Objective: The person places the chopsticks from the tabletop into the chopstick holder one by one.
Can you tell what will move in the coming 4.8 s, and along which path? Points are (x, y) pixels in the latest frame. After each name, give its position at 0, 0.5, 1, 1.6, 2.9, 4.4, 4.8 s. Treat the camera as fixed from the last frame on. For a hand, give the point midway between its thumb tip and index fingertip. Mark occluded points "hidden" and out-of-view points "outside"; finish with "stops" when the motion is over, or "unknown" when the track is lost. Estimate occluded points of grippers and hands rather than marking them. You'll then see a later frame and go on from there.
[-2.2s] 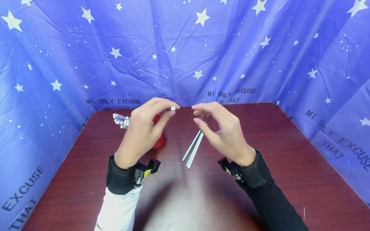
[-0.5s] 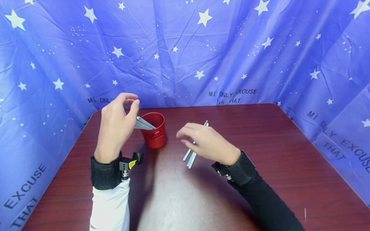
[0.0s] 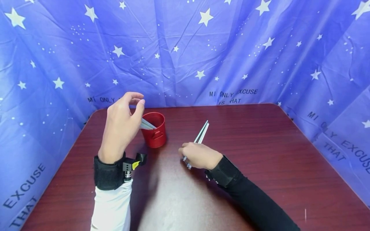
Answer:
pale blue chopstick: (196, 140) (195, 140) (192, 136) (184, 132) (164, 106) hidden hidden
left hand: (145, 98) (146, 99) (152, 101) (168, 106) (166, 101) (146, 110) (148, 110)
right hand: (189, 160) (189, 158) (184, 144) (190, 124) (198, 119) (195, 159) (199, 160)

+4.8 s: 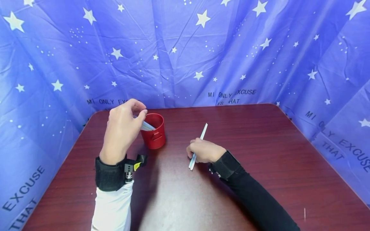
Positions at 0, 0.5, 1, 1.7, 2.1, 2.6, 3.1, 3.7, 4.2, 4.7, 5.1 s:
pale blue chopstick: (198, 146) (198, 146) (191, 142) (188, 130) (187, 131) (158, 104) (138, 110) (144, 120) hidden hidden hidden
left hand: (146, 110) (149, 111) (152, 111) (181, 122) (184, 122) (146, 95) (127, 93) (139, 113) (141, 106) (142, 102) (147, 102)
right hand: (197, 160) (198, 159) (190, 146) (187, 127) (185, 127) (189, 127) (188, 128) (187, 130) (194, 149) (202, 155) (200, 154)

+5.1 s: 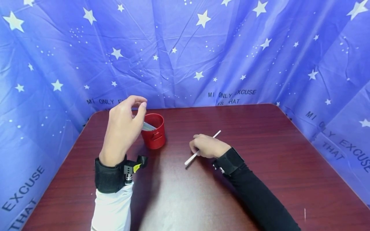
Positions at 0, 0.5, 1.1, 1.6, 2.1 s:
pale pink chopstick: (203, 148) (193, 136) (189, 133) (183, 129) (156, 102)
left hand: (148, 102) (156, 103) (181, 118) (178, 115) (150, 92)
right hand: (201, 154) (192, 136) (188, 128) (188, 129) (192, 125)

